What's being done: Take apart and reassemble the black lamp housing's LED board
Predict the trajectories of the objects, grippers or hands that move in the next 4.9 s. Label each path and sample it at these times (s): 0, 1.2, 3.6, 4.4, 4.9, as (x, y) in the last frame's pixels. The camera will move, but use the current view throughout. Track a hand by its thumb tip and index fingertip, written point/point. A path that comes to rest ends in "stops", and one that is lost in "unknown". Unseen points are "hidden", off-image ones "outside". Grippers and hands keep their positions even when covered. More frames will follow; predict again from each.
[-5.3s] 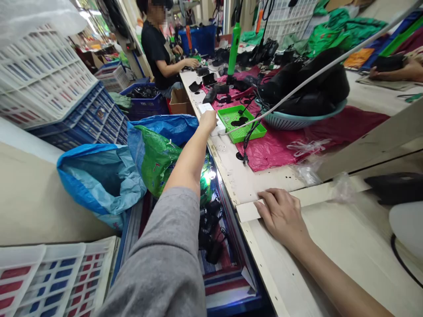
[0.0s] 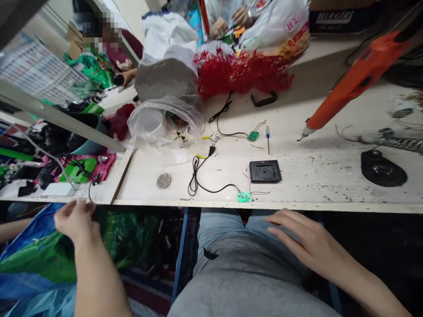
right hand: (272, 226)/(263, 224) (273, 213)/(268, 214) unknown

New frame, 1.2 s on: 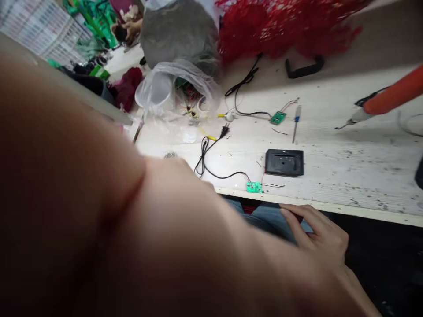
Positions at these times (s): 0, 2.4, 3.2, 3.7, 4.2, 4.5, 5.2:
black lamp housing with power cord: hidden hidden outside hidden hidden (246, 219) (230, 206)

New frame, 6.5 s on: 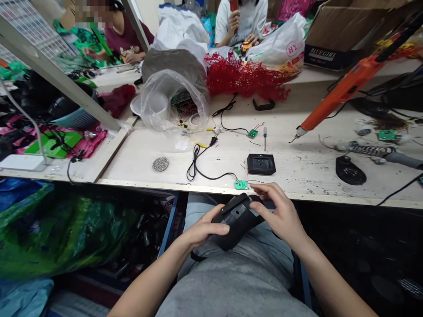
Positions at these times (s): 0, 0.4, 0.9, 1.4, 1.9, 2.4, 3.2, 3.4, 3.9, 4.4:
black lamp housing with power cord: (236, 220) (234, 206) (223, 206) (240, 223) (233, 234) (227, 224) (212, 173) (214, 177) (231, 168) (231, 166)
green circuit board with black power cord: (241, 185) (241, 185) (241, 185) (241, 185) (241, 185) (235, 180) (253, 131) stops
left hand: (230, 229)/(234, 211) (220, 213)/(217, 187) (220, 189)/(217, 181) (216, 208)/(237, 189) (235, 236)/(237, 194) (225, 234)/(230, 194) (212, 163)/(212, 163) (213, 165)/(213, 165) (233, 159)/(225, 158) (231, 157)/(216, 147)
right hand: (250, 199)/(249, 188) (252, 207)/(263, 208) (239, 230)/(245, 206) (255, 227)/(250, 200) (250, 199)/(245, 203) (233, 177)/(233, 178) (234, 158)/(233, 156) (229, 144)/(226, 144) (264, 157)/(261, 153) (316, 160)/(310, 162)

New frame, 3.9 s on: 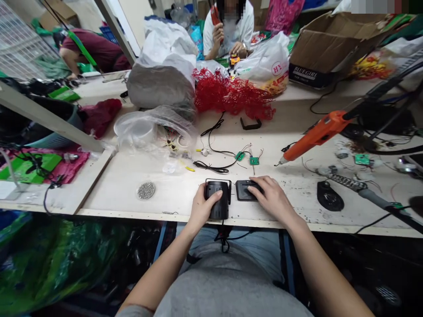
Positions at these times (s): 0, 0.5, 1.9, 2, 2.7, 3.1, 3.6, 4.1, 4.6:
black lamp housing with power cord: (217, 199) (218, 198) (220, 190) (219, 190) (194, 192) (187, 195) (183, 197) (213, 194) (221, 194)
orange electric screwdriver: (315, 137) (315, 137) (270, 167) (270, 167) (296, 155) (306, 137) (306, 137) (306, 137) (307, 153)
black rectangular base plate: (248, 190) (245, 200) stops
left hand: (219, 191)/(213, 186) (217, 190)/(203, 176) (229, 196)/(214, 175) (228, 196)/(215, 175) (202, 192)/(185, 175) (194, 194)/(177, 177) (191, 197)/(173, 179) (219, 204)/(207, 179) (228, 202)/(216, 182)
right hand: (250, 186)/(248, 179) (297, 197)/(292, 195) (300, 168)/(249, 153) (300, 170)/(249, 153) (292, 164)/(293, 149) (238, 216)/(228, 217) (203, 216)/(191, 215) (286, 186)/(289, 179) (273, 161)/(288, 133)

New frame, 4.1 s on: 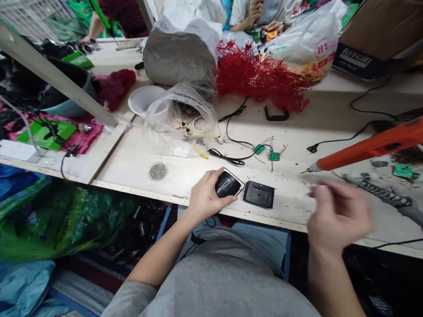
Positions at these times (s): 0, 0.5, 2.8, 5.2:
left hand: (231, 195)/(222, 168) (241, 194)/(231, 172) (233, 191)/(229, 181) (223, 200)/(212, 185)
right hand: (318, 188)/(325, 181) (316, 157)/(340, 126) unknown

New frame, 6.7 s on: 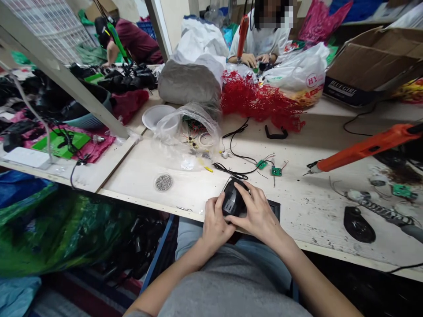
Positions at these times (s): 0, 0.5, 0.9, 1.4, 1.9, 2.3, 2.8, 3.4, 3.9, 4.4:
black lamp housing with power cord: (235, 198) (233, 198) (234, 199) (235, 199) (235, 200) (232, 201) (233, 199) (237, 194) (242, 193) (234, 195)
left hand: (227, 216)/(223, 193) (228, 214)/(219, 190) (228, 215)/(217, 189) (228, 217)/(217, 189) (227, 218)/(221, 194) (232, 216)/(221, 193) (233, 215)/(221, 193) (240, 209)/(227, 189) (247, 207)/(235, 192) (240, 208)/(227, 191)
right hand: (229, 213)/(234, 183) (228, 211)/(234, 184) (229, 212)/(237, 182) (233, 211)/(238, 181) (232, 213)/(237, 185) (263, 171)/(283, 152) (277, 202)/(277, 199) (225, 237)/(220, 238) (218, 239)/(214, 237) (266, 242)/(258, 236)

